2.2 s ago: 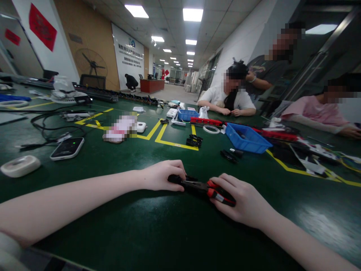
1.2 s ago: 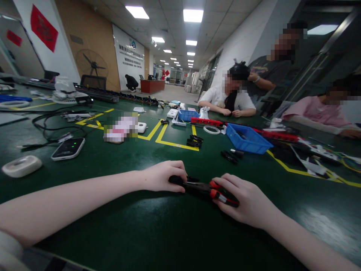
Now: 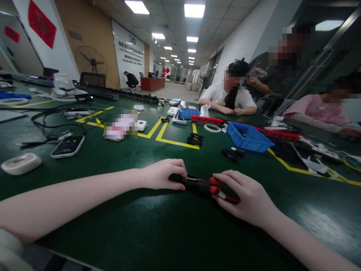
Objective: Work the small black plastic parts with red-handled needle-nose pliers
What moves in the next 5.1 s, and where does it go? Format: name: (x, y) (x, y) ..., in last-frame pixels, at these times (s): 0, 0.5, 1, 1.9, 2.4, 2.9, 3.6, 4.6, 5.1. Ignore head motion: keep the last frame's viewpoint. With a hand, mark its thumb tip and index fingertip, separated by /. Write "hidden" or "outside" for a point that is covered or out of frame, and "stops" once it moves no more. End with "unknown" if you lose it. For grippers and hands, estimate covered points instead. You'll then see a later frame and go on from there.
left hand: (182, 189)/(185, 183) (183, 189)/(185, 183) (183, 189)/(185, 183) (182, 189)/(185, 183) (183, 188)/(186, 182) (184, 186)/(190, 175) (183, 186)/(191, 177) (183, 188)/(188, 182) (184, 188)/(187, 182)

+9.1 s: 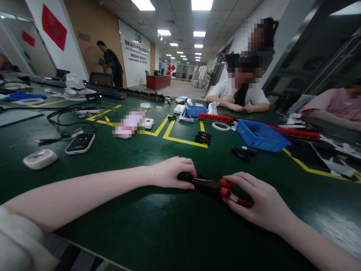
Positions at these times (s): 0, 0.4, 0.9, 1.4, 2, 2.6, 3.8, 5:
red-handled needle-nose pliers: (222, 188) (223, 188) (222, 189) (222, 187) (223, 187) (228, 182) (225, 187) (222, 190)
left hand: (193, 189)/(194, 181) (193, 188)/(194, 181) (193, 188)/(194, 181) (192, 187)/(194, 181) (193, 187)/(194, 183) (193, 183)/(194, 184) (193, 204)/(188, 185) (193, 201)/(193, 185)
right hand: (228, 195)/(223, 180) (229, 194)/(225, 179) (227, 196)/(222, 182) (226, 197)/(221, 179) (227, 194)/(223, 175) (230, 190)/(227, 171) (226, 195)/(224, 177) (224, 197)/(222, 181)

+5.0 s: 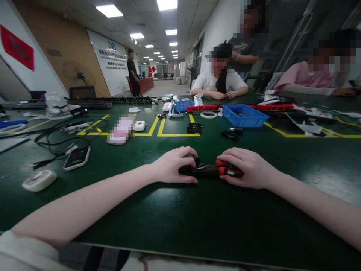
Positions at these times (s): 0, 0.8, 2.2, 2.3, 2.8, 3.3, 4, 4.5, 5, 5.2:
left hand: (197, 183)/(194, 170) (195, 181)/(197, 171) (195, 182)/(198, 172) (195, 182)/(198, 171) (195, 181)/(201, 171) (195, 180)/(196, 173) (195, 179)/(198, 173) (195, 179)/(197, 170) (193, 175)/(195, 168) (194, 174)/(195, 166)

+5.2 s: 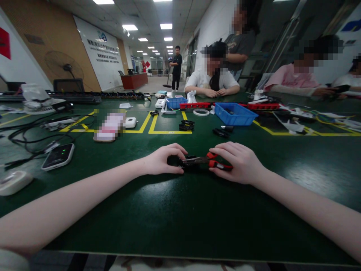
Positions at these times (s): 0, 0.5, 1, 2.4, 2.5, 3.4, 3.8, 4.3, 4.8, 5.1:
red-handled needle-nose pliers: (210, 160) (210, 162) (210, 162) (213, 161) (213, 161) (220, 147) (214, 146) (216, 144) (203, 135) (204, 139)
left hand: (183, 172)/(185, 164) (182, 171)/(184, 164) (182, 170)/(186, 163) (184, 166)/(186, 164) (184, 167)/(186, 164) (185, 162)/(185, 165) (185, 161)/(185, 164) (186, 161)/(186, 165) (186, 165)/(186, 164) (185, 170)/(186, 163)
right hand: (211, 166)/(209, 152) (211, 168)/(209, 154) (210, 168)/(208, 155) (213, 166)/(211, 151) (214, 166)/(211, 151) (223, 149)/(220, 140) (221, 151)/(215, 140) (219, 150)/(219, 135) (211, 139)/(205, 129) (210, 143)/(205, 132)

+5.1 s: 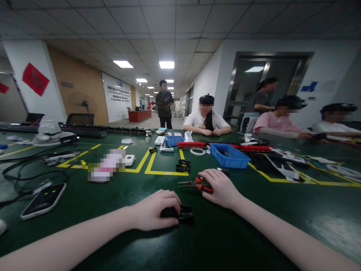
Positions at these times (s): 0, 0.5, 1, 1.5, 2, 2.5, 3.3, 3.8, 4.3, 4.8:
red-handled needle-nose pliers: (198, 184) (199, 177) (193, 193) (193, 192) (193, 194) (195, 195) stops
small black plastic part: (179, 212) (173, 196) (171, 196) (172, 195) (172, 197) (172, 197) (175, 200) stops
left hand: (177, 224)/(178, 215) (173, 202)/(174, 198) (172, 204)/(173, 197) (171, 203)/(172, 195) (171, 204)/(172, 197) (173, 205)/(174, 199) stops
right hand: (204, 188)/(198, 176) (200, 182)/(196, 170) (191, 200)/(191, 188) (195, 190)/(193, 187) (197, 189)/(193, 189) (194, 204)/(194, 189) (195, 202)/(194, 191) stops

